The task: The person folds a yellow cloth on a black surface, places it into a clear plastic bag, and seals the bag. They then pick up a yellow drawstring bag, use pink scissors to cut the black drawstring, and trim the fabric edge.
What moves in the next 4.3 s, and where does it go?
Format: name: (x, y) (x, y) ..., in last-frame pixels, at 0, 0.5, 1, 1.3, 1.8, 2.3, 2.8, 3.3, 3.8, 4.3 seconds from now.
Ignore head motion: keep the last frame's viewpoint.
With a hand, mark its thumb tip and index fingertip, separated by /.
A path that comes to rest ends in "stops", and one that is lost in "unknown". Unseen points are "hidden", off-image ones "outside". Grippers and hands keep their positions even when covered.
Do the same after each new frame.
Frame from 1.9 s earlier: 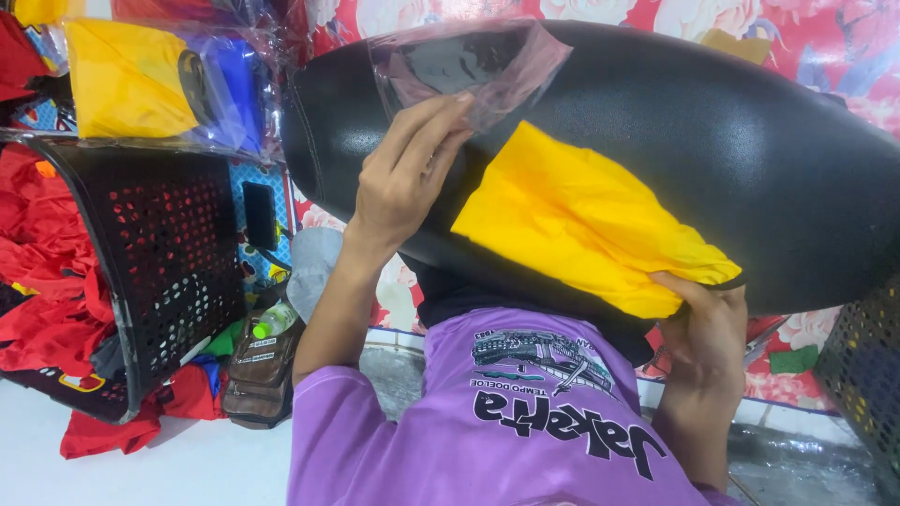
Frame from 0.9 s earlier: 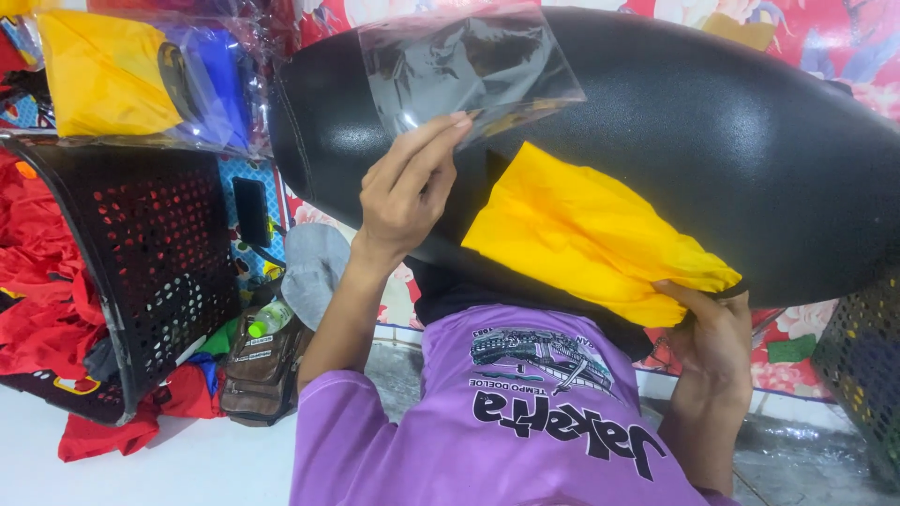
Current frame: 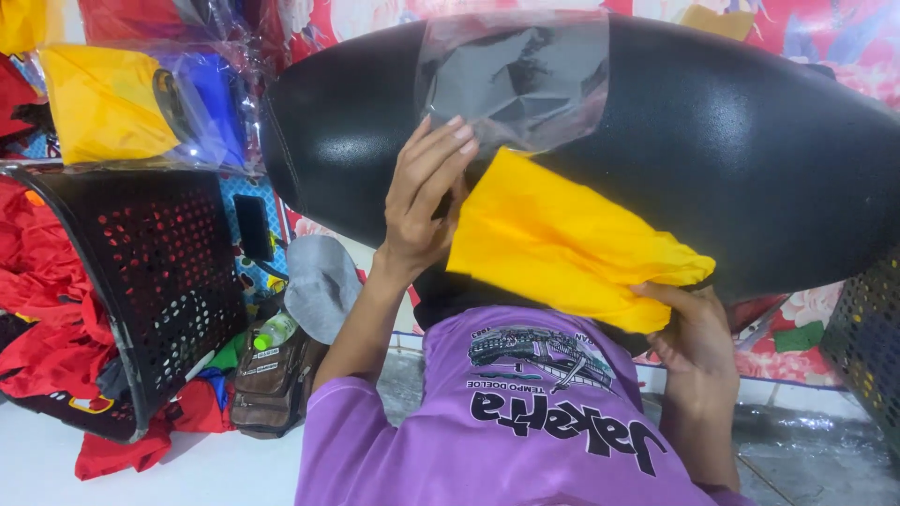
folded yellow cloth with black trim: (570, 242) (539, 222) (459, 139) (467, 151) (564, 207) (563, 227) (558, 227) (556, 236) (556, 239) (519, 237)
clear plastic bag: (513, 80) (442, 90) (384, 111) (377, 112) (353, 113) (364, 110) (369, 104) (371, 106) (374, 103) (409, 98)
left hand: (483, 171)/(482, 149) (390, 175)/(390, 170) (430, 224)/(448, 230) (430, 200)/(434, 200) (404, 167)/(406, 161) (410, 175)/(410, 168) (405, 176)/(400, 165) (423, 181)/(399, 160) (413, 171)/(411, 162) (453, 189)/(447, 171)
right hand: (648, 274)/(634, 249) (610, 252)/(608, 219) (541, 194)/(545, 163) (549, 199)/(554, 170) (646, 241)/(650, 206) (653, 260)/(653, 223) (645, 259)/(649, 222) (643, 260)/(643, 226) (645, 262)/(645, 225) (598, 252)/(590, 216)

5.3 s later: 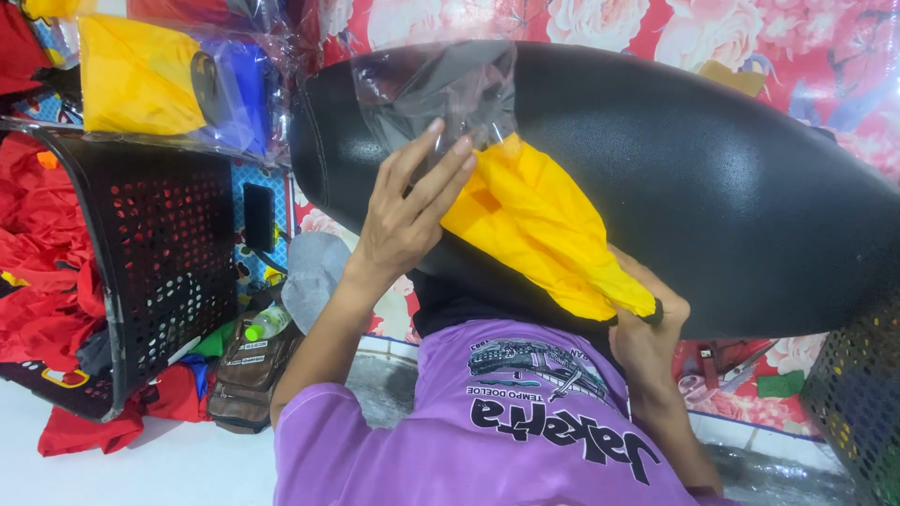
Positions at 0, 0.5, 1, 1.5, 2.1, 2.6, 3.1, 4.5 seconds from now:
folded yellow cloth with black trim: (541, 228) (530, 251) (579, 314) (474, 279) (518, 256) (522, 269) (562, 272) (606, 242)
clear plastic bag: (436, 96) (445, 104) (447, 107) (479, 110) (460, 107) (478, 108) (513, 105) (534, 104)
left hand: (440, 179)/(483, 161) (448, 167)/(497, 146) (430, 160)/(480, 143) (453, 166)/(483, 140) (484, 181)/(471, 148) (492, 153)/(499, 144) (486, 170)/(523, 161) (541, 176)/(574, 175)
right hand: (602, 278)/(607, 252) (582, 308)/(585, 276) (672, 356)/(635, 308) (560, 260)/(479, 250) (624, 233)/(542, 222) (618, 246)/(538, 228) (639, 255)/(604, 225) (650, 313)/(663, 286)

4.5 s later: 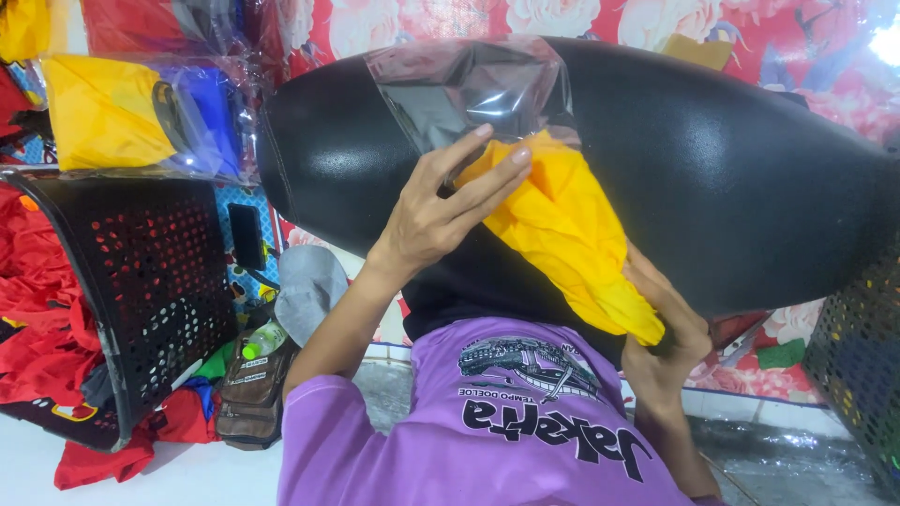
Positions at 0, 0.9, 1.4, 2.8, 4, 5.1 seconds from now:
folded yellow cloth with black trim: (570, 232) (569, 215) (552, 236) (518, 226) (506, 267) (556, 256)
clear plastic bag: (475, 101) (474, 107) (487, 115) (419, 157) (456, 119) (439, 139)
left hand: (493, 172)/(524, 169) (527, 205)/(551, 209) (507, 211)/(529, 210) (464, 240)/(457, 248) (394, 138)/(381, 127) (458, 176)/(451, 170)
right hand: (620, 299)/(628, 271) (615, 278)/(631, 250) (571, 300)/(587, 270) (586, 279)/(595, 256) (532, 340)/(556, 312) (581, 343)/(612, 310)

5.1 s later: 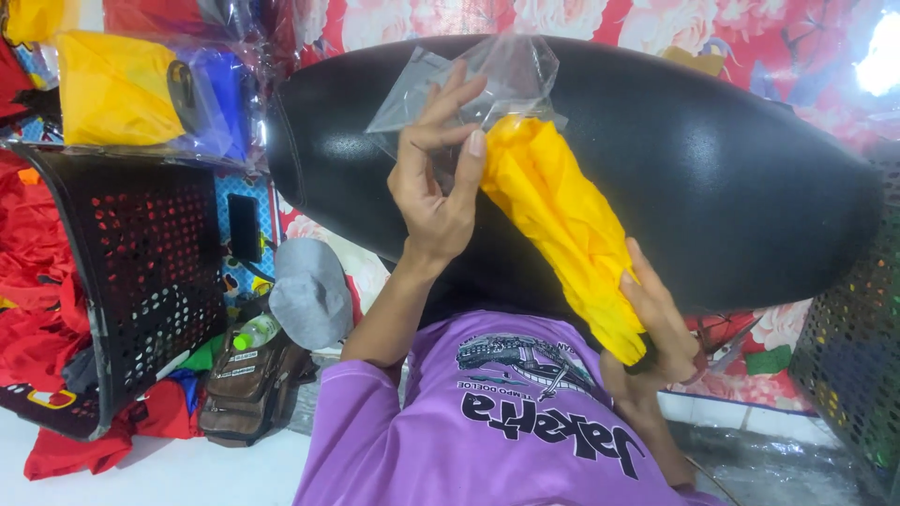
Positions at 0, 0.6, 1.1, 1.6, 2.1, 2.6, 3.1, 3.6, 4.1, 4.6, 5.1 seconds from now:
folded yellow cloth with black trim: (567, 232) (573, 212) (511, 214) (577, 186) (584, 219) (607, 196) (609, 219) (572, 229) (551, 213) (511, 191) (491, 169)
clear plastic bag: (467, 101) (522, 110) (454, 163) (501, 149) (498, 176) (570, 150) (545, 165) (460, 154) (451, 140) stops
left hand: (482, 139)/(476, 132) (554, 198)/(547, 193) (551, 271)/(545, 258) (582, 249)/(580, 244) (580, 265)/(580, 258) (493, 241)/(501, 264) (373, 149)/(452, 108) (370, 164)/(268, 129) (557, 249)/(557, 180) (542, 225)/(555, 195) (519, 232)/(521, 215)
right hand: (588, 317)/(621, 282) (611, 273)/(634, 246) (584, 273)/(600, 247) (630, 263)/(661, 224) (631, 278)/(648, 245) (650, 266)/(682, 226) (651, 275)/(687, 227) (634, 265)/(640, 230) (607, 255)/(624, 224) (578, 237)/(595, 212) (578, 224)/(559, 187)

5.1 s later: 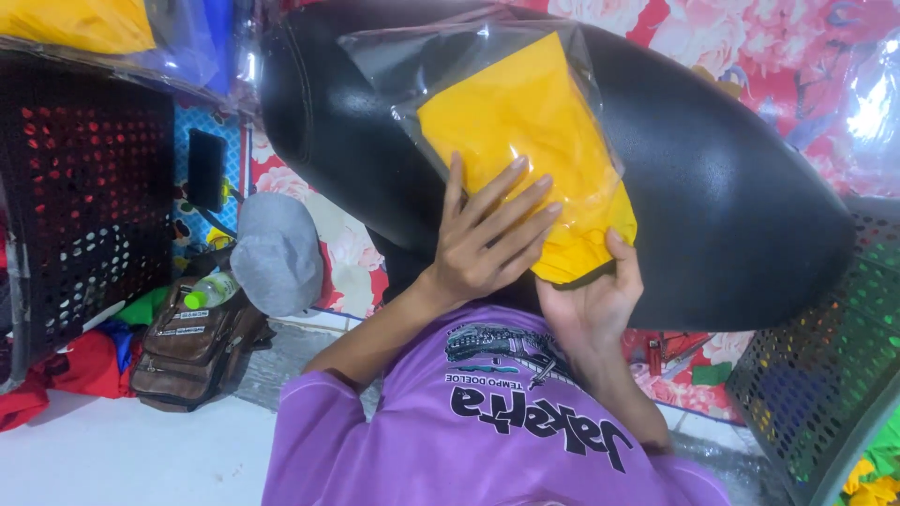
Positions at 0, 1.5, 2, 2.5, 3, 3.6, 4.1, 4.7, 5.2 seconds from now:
folded yellow cloth with black trim: (532, 157) (487, 138) (494, 129) (496, 154) (487, 151) (462, 119) (465, 115) (455, 118) (446, 117)
clear plastic bag: (499, 119) (484, 117) (490, 114) (490, 135) (471, 134) (463, 123) (472, 127) (464, 128) (459, 131)
left hand: (552, 231)/(564, 214) (475, 228)/(429, 210) (481, 224)/(480, 220) (503, 268)/(499, 272) (535, 265)/(539, 271) (548, 266)/(561, 259) (537, 293)/(566, 269) (528, 293)/(561, 272) (540, 140)/(538, 65)
right hand: (611, 231)/(591, 188) (538, 238)/(569, 199) (526, 225)/(582, 189) (552, 231)/(587, 205) (563, 237)/(584, 191) (574, 194)/(577, 157) (562, 169)/(577, 123) (562, 180)/(564, 144) (551, 174)/(556, 131)

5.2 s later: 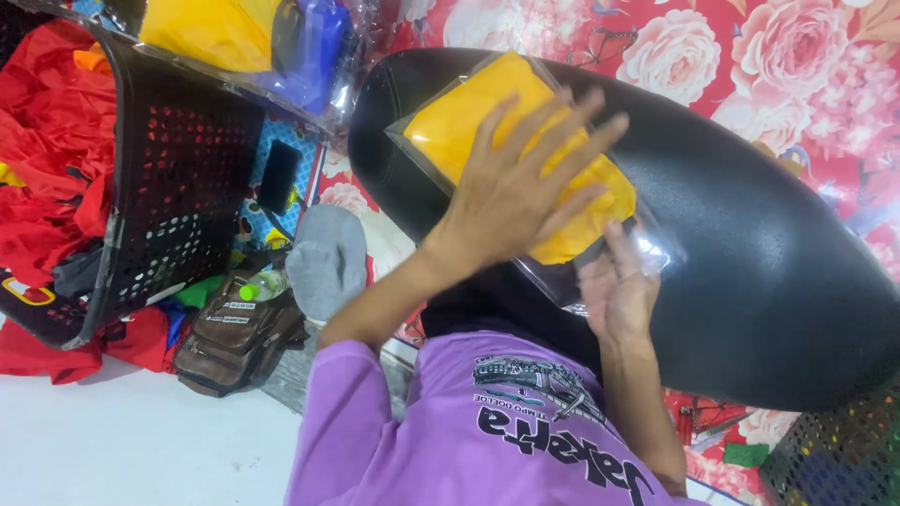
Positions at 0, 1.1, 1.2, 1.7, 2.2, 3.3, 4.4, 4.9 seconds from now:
folded yellow cloth with black trim: (517, 157) (516, 149) (517, 147) (514, 141) (514, 139) (510, 131) (502, 137) (502, 135)
clear plastic bag: (527, 171) (528, 166) (529, 163) (525, 157) (522, 155) (516, 146) stops
left hand: (604, 189)/(613, 124) (606, 275)/(642, 186) (607, 275)/(645, 190) (594, 267)/(634, 199) (592, 256)/(620, 190) (600, 254)/(619, 174) (598, 255)/(625, 184) (598, 253)/(611, 188)
right hand: (609, 221)/(616, 183) (611, 217)/(611, 186) (611, 215)/(608, 181) (621, 233)/(622, 218) (540, 199)/(530, 159) (456, 180)/(422, 134) (430, 83)/(427, 66) (482, 154)/(461, 94)

